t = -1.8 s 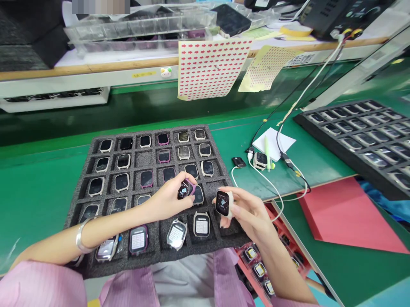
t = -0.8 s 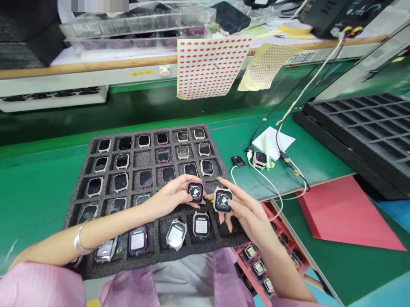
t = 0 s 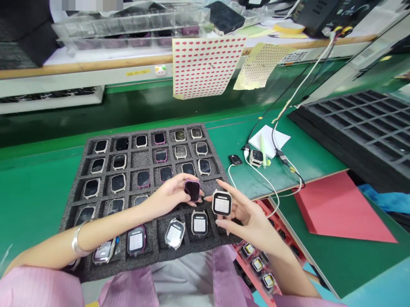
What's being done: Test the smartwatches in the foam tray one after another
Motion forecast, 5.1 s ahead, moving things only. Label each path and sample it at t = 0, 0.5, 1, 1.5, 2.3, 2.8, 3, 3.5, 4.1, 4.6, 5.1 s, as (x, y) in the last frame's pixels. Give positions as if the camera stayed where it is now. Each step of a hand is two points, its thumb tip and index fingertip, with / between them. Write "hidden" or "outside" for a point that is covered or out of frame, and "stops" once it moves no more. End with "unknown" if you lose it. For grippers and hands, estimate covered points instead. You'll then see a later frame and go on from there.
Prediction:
purple smartwatch: (192, 191) (186, 182) (167, 179) (157, 173) (157, 170) (157, 171) (156, 171) (155, 169) (158, 175) (155, 171) (160, 167)
silver smartwatch: (222, 203) (231, 218) stops
silver smartwatch: (195, 195) (195, 195) (190, 200) (183, 154) (178, 164) (177, 168) (177, 168) (178, 169) (178, 171) (179, 169) (187, 168)
left hand: (193, 197)/(199, 181) (189, 190)/(193, 172) (177, 180)/(173, 168) (166, 177)/(169, 166) (169, 178)/(173, 165) (168, 180)/(173, 167) (168, 180)/(173, 167) (168, 178)/(171, 165) (169, 183)/(173, 172) (168, 178)/(171, 167) (166, 175)/(172, 159)
right hand: (218, 218)/(216, 181) (233, 221)/(220, 199) (184, 208)/(189, 195) (185, 153)/(177, 144) (184, 164)/(173, 155) (182, 167)/(171, 159) (181, 168)/(171, 160) (182, 168)/(171, 158) (181, 170)/(171, 162) (181, 169)/(171, 161) (189, 165)/(183, 159)

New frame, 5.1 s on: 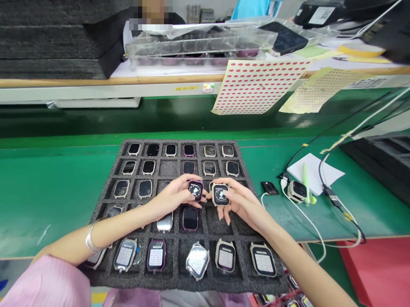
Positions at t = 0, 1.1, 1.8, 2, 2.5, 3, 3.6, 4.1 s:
purple smartwatch: (195, 190) (197, 196) (204, 203) (205, 205) (218, 220) (219, 218) stops
silver smartwatch: (220, 194) (231, 205) (251, 220) (252, 222) (246, 224) stops
purple smartwatch: (190, 218) (190, 218) (190, 218) (190, 218) (189, 218) (188, 218) (192, 183) (196, 189)
silver smartwatch: (165, 222) (165, 222) hidden hidden hidden (165, 221) (160, 184) (163, 187)
left hand: (196, 197)/(203, 180) (200, 201)/(206, 185) (214, 210)/(212, 198) (216, 211)/(214, 200) (229, 248)/(229, 217) (166, 217)/(161, 215) (170, 181)/(172, 175) (179, 189)/(182, 178)
right hand: (223, 191)/(214, 182) (227, 217)/(222, 189) (254, 225)/(248, 198) (260, 229)/(254, 203) (247, 221)/(236, 203) (186, 221)/(189, 215) (194, 184)/(186, 167) (199, 185)/(187, 173)

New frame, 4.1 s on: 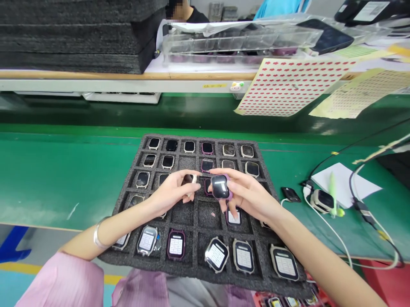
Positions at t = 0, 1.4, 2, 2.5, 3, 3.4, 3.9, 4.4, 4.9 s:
purple smartwatch: (220, 186) (216, 192) (217, 193) (220, 194) (215, 193) (218, 189) (217, 191) (213, 194) (213, 211)
silver smartwatch: (190, 181) (188, 188) (189, 189) (189, 189) (189, 189) (189, 186) (191, 189) (188, 185) (189, 190)
left hand: (203, 185)/(203, 175) (196, 195)/(200, 181) (197, 195)/(201, 182) (194, 194)/(201, 181) (197, 195)/(200, 180) (190, 190)/(197, 174) (191, 193)/(199, 178) (190, 191)/(196, 173) (197, 191)/(198, 182)
right hand: (225, 182)/(211, 170) (218, 193)/(205, 179) (218, 192)/(205, 177) (220, 195)/(206, 178) (217, 193)/(205, 178) (217, 190)/(209, 174) (216, 193)/(208, 174) (212, 208)/(206, 177) (218, 221)/(205, 198)

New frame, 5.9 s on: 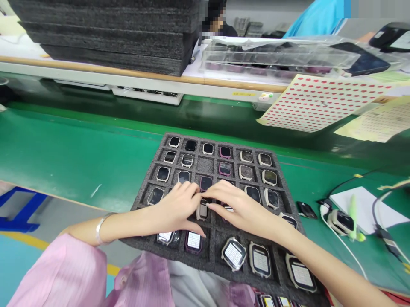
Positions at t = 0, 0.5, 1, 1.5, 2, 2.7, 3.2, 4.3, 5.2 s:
silver smartwatch: (203, 210) (199, 206) (194, 202) stops
silver smartwatch: (156, 196) (158, 197) (160, 183) (185, 167) (183, 170) (181, 172) (180, 171) (180, 171) (177, 176)
silver smartwatch: hidden (178, 200) (201, 178) (202, 174) (201, 175) (198, 179) stops
left hand: (204, 232)/(201, 201) (161, 191)/(159, 191) (164, 178)/(162, 178) (191, 157)/(194, 153) (192, 174)/(193, 161) (187, 178)/(191, 165) (187, 177)/(191, 164) (186, 176)/(189, 164) (176, 179)/(182, 163)
right hand: (211, 205)/(200, 200) (171, 204)/(177, 202) (194, 174)/(192, 168) (204, 175)/(196, 158) (208, 172)/(197, 163) (203, 179)/(194, 168) (201, 179)/(192, 168) stops

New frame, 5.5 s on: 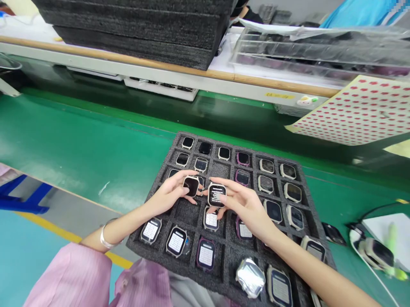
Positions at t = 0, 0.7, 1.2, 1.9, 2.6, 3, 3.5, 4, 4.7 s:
silver smartwatch: (190, 186) (176, 172) (175, 180) (187, 190) (189, 195) (190, 199) stops
silver smartwatch: (217, 195) (199, 216) stops
silver smartwatch: hidden (196, 185) (201, 186) (217, 185) (216, 191) (213, 193) stops
left hand: (191, 190)/(199, 173) (182, 176)/(181, 160) (186, 186)/(180, 168) (198, 195)/(195, 178) (199, 201)/(200, 184) (195, 205)/(200, 191) (195, 204)/(200, 189) stops
right hand: (217, 195)/(210, 178) (195, 198)/(192, 186) (195, 189)/(195, 188) (219, 184)/(206, 172) (221, 189)/(207, 176) (216, 193)/(205, 180) stops

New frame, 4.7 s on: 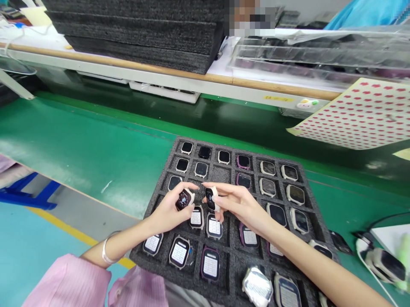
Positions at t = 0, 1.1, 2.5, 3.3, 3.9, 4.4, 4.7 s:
silver smartwatch: (184, 200) (189, 194) (172, 198) (194, 194) (196, 196) (194, 202) (192, 199)
silver smartwatch: (211, 198) (215, 194) (199, 192) (199, 192) hidden hidden hidden
purple smartwatch: hidden hidden (220, 198) (235, 196) (232, 196) (229, 198) (228, 198)
left hand: (191, 204)/(197, 189) (189, 197)/(195, 176) (176, 198)/(182, 182) (204, 195)/(201, 179) (208, 201)/(207, 187) (201, 207)/(207, 194) (198, 205)/(204, 193)
right hand: (213, 197)/(202, 183) (215, 192)/(207, 176) (216, 192)/(216, 193) (232, 198)/(225, 181) (238, 192)/(223, 179) (234, 196)/(221, 183) (232, 197)/(219, 183)

